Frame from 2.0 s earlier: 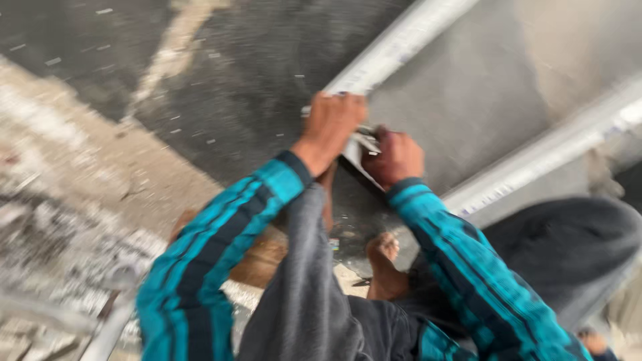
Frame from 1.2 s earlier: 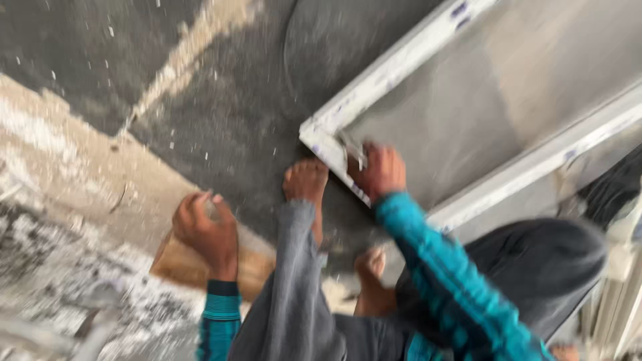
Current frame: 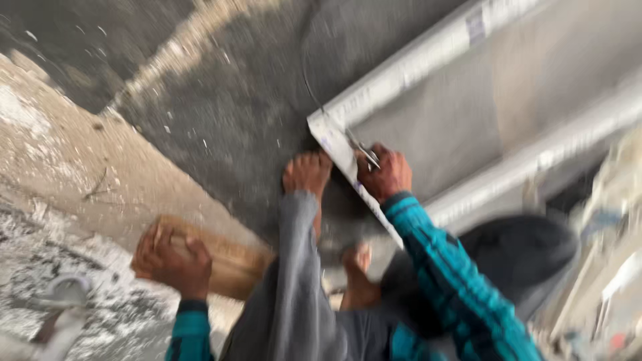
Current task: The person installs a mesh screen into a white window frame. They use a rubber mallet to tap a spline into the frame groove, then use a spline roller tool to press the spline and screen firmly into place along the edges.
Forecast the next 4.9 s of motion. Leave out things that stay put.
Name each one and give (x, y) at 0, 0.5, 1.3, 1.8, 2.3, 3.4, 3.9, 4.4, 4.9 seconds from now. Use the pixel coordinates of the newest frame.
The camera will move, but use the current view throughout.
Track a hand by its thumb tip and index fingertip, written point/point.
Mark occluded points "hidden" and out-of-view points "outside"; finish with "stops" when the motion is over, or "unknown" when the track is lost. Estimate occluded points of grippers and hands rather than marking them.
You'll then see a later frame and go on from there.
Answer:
metal spline roller with two wheels: (365, 153) (369, 145) (431, 187) (403, 223) (331, 255) hidden hidden hidden hidden
wooden block: (209, 259) (213, 254) (233, 259) (253, 264) stops
left hand: (187, 237)/(171, 231) (186, 231)/(173, 224) (288, 147)/(283, 136) (294, 93)/(282, 85) (307, 169)/(311, 150) (308, 172)/(329, 156) (304, 169)/(325, 154) (302, 169)/(323, 150) (304, 169)/(326, 149)
right hand: (359, 155)/(373, 154) (358, 142)/(370, 139) (411, 190)/(419, 167) (391, 229)/(397, 211) (344, 239)/(348, 222) (321, 188)/(338, 165) (318, 184)/(330, 161) (312, 181)/(326, 155) (316, 178)/(329, 153)

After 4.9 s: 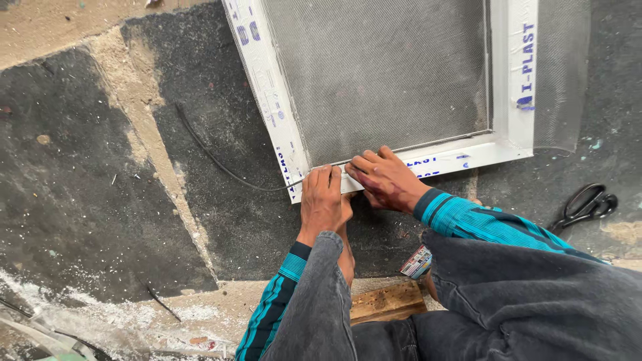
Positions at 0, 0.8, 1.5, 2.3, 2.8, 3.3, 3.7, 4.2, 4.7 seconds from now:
left hand: (347, 196)/(337, 169) (347, 194)/(333, 172) (351, 191)/(334, 173) (347, 198)/(318, 177) (352, 197)/(322, 177) (353, 195)/(321, 175) (361, 193)/(350, 166) (357, 193)/(352, 164) (365, 193)/(355, 163)
right hand: (366, 190)/(347, 167) (366, 190)/(342, 168) (367, 188)/(344, 167) (363, 193)/(346, 166) (367, 194)/(349, 168) (374, 189)/(360, 160) (373, 191)/(358, 165) (373, 191)/(359, 163) (379, 189)/(370, 155)

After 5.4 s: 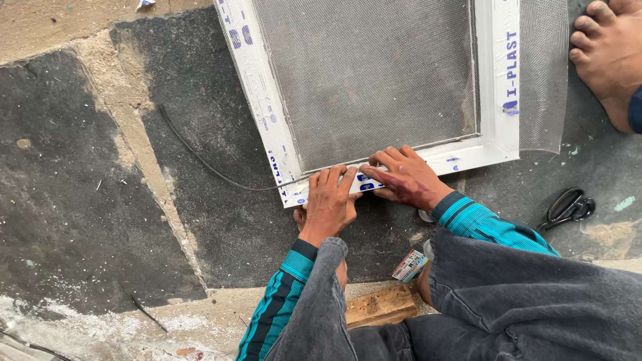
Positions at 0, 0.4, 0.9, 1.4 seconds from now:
right hand: (374, 192)/(360, 167) (375, 192)/(362, 165) (381, 190)/(374, 160) (383, 188)/(371, 162)

